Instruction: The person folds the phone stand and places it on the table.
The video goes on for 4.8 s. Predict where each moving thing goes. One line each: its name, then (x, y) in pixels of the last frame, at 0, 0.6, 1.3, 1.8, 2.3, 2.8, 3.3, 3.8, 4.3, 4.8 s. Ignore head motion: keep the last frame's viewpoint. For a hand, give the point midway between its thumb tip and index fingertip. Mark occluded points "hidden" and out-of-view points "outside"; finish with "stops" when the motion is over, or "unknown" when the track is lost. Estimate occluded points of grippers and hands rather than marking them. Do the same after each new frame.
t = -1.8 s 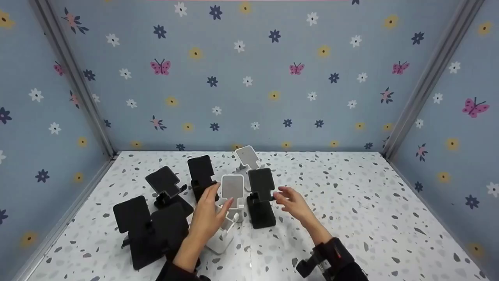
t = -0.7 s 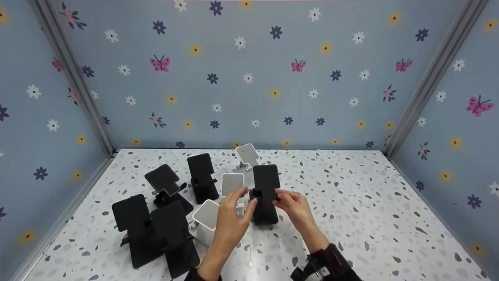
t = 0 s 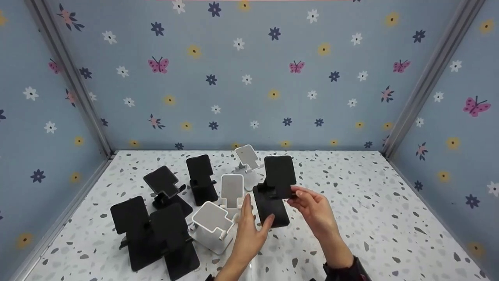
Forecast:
black folding phone stand: (276, 190) (279, 194) (283, 200) (289, 206) stops
left hand: (255, 200) (258, 206) (263, 209) (267, 214) (265, 214) (266, 214) (268, 216) stops
right hand: (288, 187) (290, 193) (298, 189) (293, 194) (291, 197) (289, 196) (289, 192) (291, 193) (293, 192) (295, 179)

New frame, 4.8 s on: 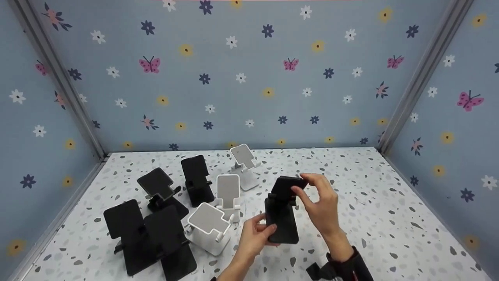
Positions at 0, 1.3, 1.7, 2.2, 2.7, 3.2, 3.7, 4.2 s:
black folding phone stand: (284, 209) (275, 213) (272, 210) stops
left hand: (269, 215) (261, 211) stops
right hand: (291, 178) (277, 200) (273, 215) (273, 220) (275, 221) (285, 202) (284, 200) (280, 204)

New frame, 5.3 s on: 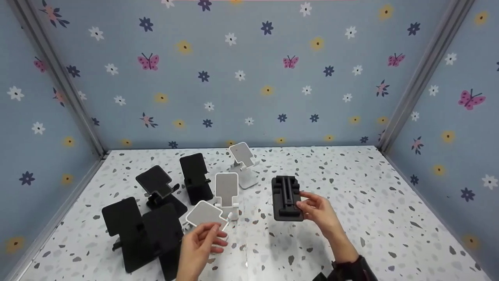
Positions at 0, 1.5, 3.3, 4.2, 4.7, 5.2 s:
black folding phone stand: (287, 198) (353, 189) (364, 200) stops
white folding phone stand: (207, 219) (208, 221) (250, 216) (269, 208) (275, 210) (276, 210)
left hand: (215, 221) (199, 220) (239, 210) (258, 203) (263, 204) (264, 205)
right hand: (292, 195) (360, 183) (372, 192) (297, 191) (275, 218) (276, 223)

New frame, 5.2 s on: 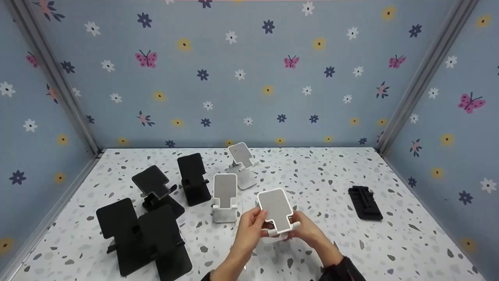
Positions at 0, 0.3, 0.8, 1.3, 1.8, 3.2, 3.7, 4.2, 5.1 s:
left hand: (265, 207) (270, 211) (269, 216) (263, 215) (261, 210) (253, 198) (255, 189) (258, 192) (267, 205)
right hand: (276, 226) (276, 223) (273, 224) (269, 224) (267, 221) (265, 221) (267, 218) (268, 217) (276, 211)

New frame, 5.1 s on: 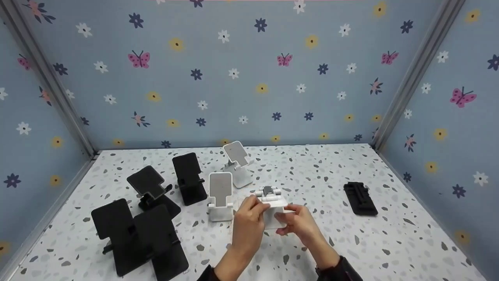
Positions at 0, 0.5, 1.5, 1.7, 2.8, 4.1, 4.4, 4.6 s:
white folding phone stand: (272, 207) (274, 203) (271, 204) (271, 204) (274, 199) (287, 200) (308, 195) (317, 194)
left hand: (261, 203) (263, 210) (261, 213) (262, 213) (260, 202) (234, 191) (220, 181) (214, 180)
right hand: (271, 209) (277, 206) (272, 201) (273, 201) (277, 197) (290, 196) (313, 191) (322, 189)

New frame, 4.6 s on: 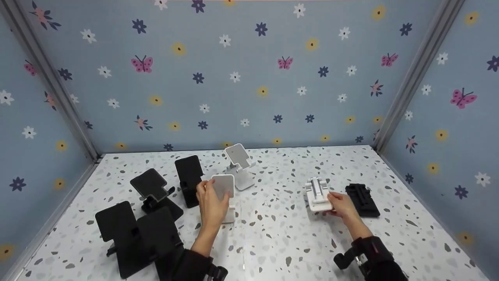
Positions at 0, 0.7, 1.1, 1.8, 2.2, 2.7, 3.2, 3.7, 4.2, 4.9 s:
white folding phone stand: (319, 195) (332, 197) stops
white folding phone stand: (225, 197) (223, 198) (224, 198) (234, 201) (242, 198) (254, 197) (260, 200) (264, 204) (263, 205) (259, 207)
left hand: (216, 182) (208, 187) (210, 189) (221, 193) (230, 189) (241, 188) (247, 191) (253, 198) (253, 200) (248, 196)
right hand: (323, 190) (337, 193) (337, 194) (338, 195) (319, 184) (279, 197) (259, 213) (260, 214) (261, 215) (258, 217)

